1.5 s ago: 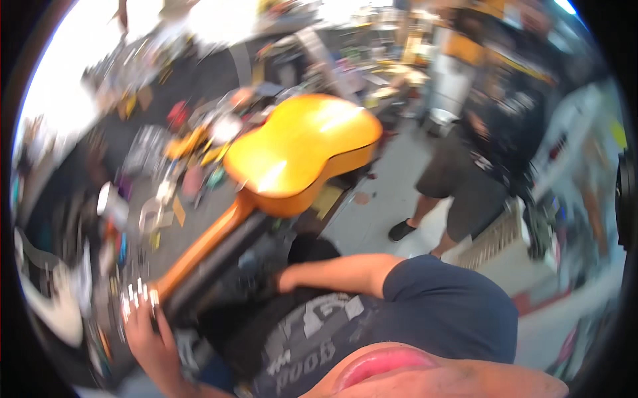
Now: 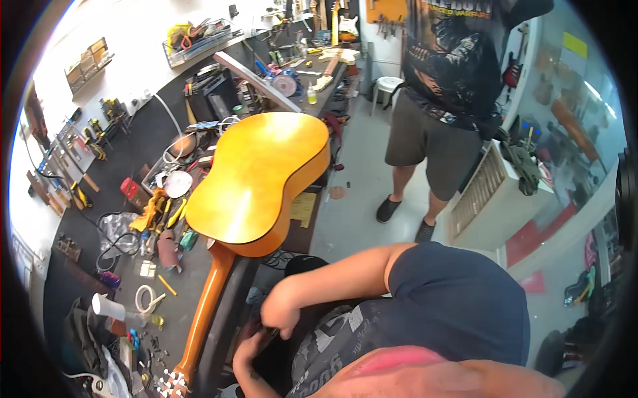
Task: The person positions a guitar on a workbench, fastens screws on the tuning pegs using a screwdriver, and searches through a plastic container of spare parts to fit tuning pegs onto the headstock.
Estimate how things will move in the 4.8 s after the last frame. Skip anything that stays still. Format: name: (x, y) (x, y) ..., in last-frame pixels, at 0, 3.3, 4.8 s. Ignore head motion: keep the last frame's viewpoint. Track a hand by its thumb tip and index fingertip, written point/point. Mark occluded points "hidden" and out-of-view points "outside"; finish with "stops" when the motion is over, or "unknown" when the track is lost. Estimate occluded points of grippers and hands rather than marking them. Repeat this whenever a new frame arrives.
left hand: (267, 327)/(262, 316) (128, 393)/(118, 382) (163, 357)/(160, 351)
right hand: (287, 332)/(279, 323) (261, 281)/(253, 282) (223, 313)/(212, 307)

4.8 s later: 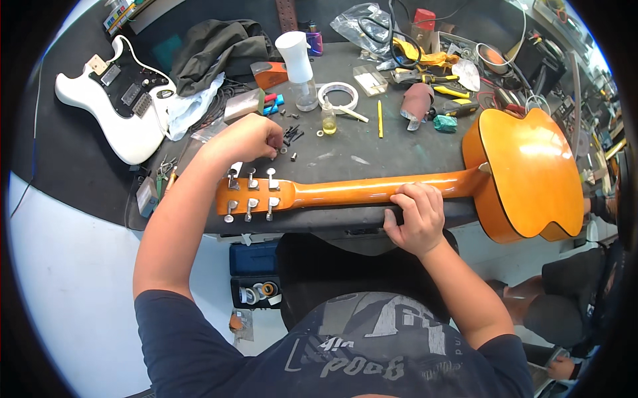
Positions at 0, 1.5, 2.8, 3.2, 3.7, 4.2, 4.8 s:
left hand: (271, 153)/(275, 144) (193, 170)/(196, 167) (199, 170)/(202, 169) (198, 170)/(201, 170) (187, 172)/(189, 171) (189, 165)/(192, 164) (189, 187)/(190, 188)
right hand: (392, 207)/(397, 195) (393, 205)/(398, 192) (380, 267)/(385, 262) (381, 264)/(385, 260) (372, 257)/(376, 260) (365, 250)/(370, 251) (383, 219)/(378, 226)

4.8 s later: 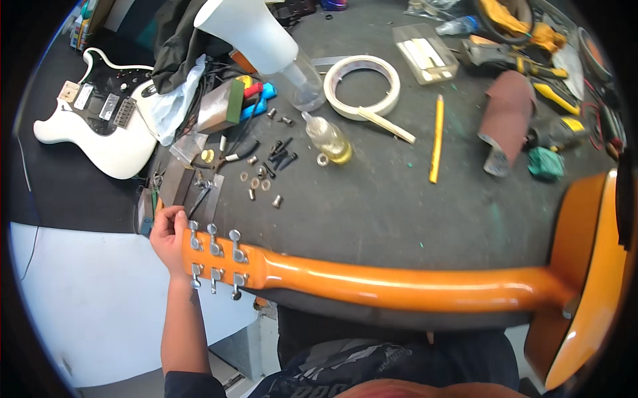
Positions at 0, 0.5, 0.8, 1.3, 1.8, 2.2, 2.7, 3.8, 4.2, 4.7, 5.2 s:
clear plastic container of spare parts: hidden hidden hidden (423, 271) (396, 332) (327, 373) (313, 361) (292, 354) (286, 357) (281, 365) (276, 368)
crumpled knotted plastic bag: hidden hidden hidden hidden outside outside outside (288, 354) (286, 360) (294, 367) (302, 374)
left hand: (179, 207)/(181, 207) (181, 207)/(183, 208) (184, 205)/(186, 206) (181, 194)/(184, 191) (200, 266)/(204, 261) (290, 315)/(294, 299) (251, 318)/(255, 302) (252, 304)/(258, 289) (251, 305)/(257, 291) (252, 310)/(258, 297) (252, 309)/(258, 296)
right hand: (434, 218)/(427, 223) (436, 217)/(429, 220) (447, 216)/(438, 216) (460, 236)/(452, 231) (447, 324)/(442, 315) (393, 355)/(384, 349) (370, 395)/(372, 379) (310, 360)/(315, 354) (317, 376)/(319, 367) (296, 350)/(283, 341) (296, 350)/(288, 336)

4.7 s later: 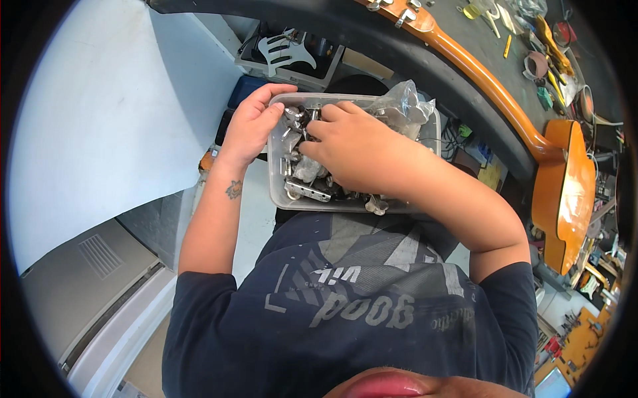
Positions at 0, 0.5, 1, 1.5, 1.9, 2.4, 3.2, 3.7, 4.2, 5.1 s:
crumpled knotted plastic bag: (357, 162) (360, 177) (363, 191) stops
left hand: (282, 103)/(296, 89) (286, 98)/(301, 85) (286, 99)/(299, 86) (287, 98)/(301, 86) (285, 99)/(298, 86) (283, 98)/(298, 84) (291, 100)/(305, 86) (291, 98)/(304, 85) (296, 94)/(308, 81) (301, 92)/(315, 82)
right hand: (334, 159)/(318, 146) (328, 163)/(318, 145) (315, 161)/(301, 149) (326, 151)/(331, 144) (338, 150)/(325, 144) (320, 138)/(305, 132) (320, 155)/(321, 147) (315, 140)/(311, 137) (323, 135)/(318, 130) (322, 138)/(315, 140)

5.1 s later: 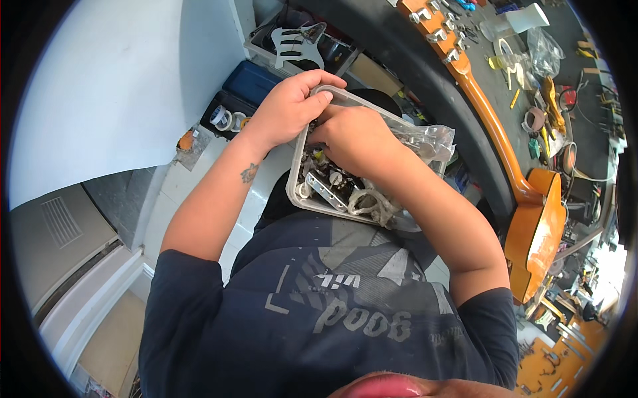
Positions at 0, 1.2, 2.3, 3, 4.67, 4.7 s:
small metal screw: hidden hidden hidden hidden (442, 100) (455, 87)
left hand: (328, 93)/(341, 86) (322, 91)/(338, 83) (316, 98)/(328, 88) (329, 95)/(342, 86) (328, 94)/(336, 85) (327, 95)/(335, 86)
right hand: (332, 143)/(324, 143) (326, 135)/(324, 133) (311, 145)/(306, 139) (338, 140)/(328, 138) (445, 103)/(450, 95) (457, 93)/(462, 85)

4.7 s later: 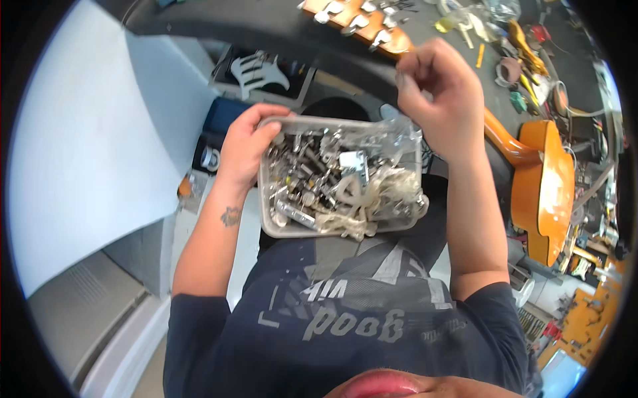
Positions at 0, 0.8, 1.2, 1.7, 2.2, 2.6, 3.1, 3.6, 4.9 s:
clear plastic container of spare parts: (340, 176) (340, 179) (339, 179) (337, 178) (335, 177) (325, 173) (310, 163) (288, 141) (329, 164)
small metal screw: (398, 72) outside outside hidden hidden hidden hidden hidden hidden
right hand: (402, 77)/(404, 67) (363, 1)/outside (359, 2)/(362, 1) (354, 11)/(355, 10) (350, 5)/(351, 2) (394, 13)/(403, 17) (460, 215)/(459, 197) (569, 234)/(566, 232) (584, 255)/(587, 249)

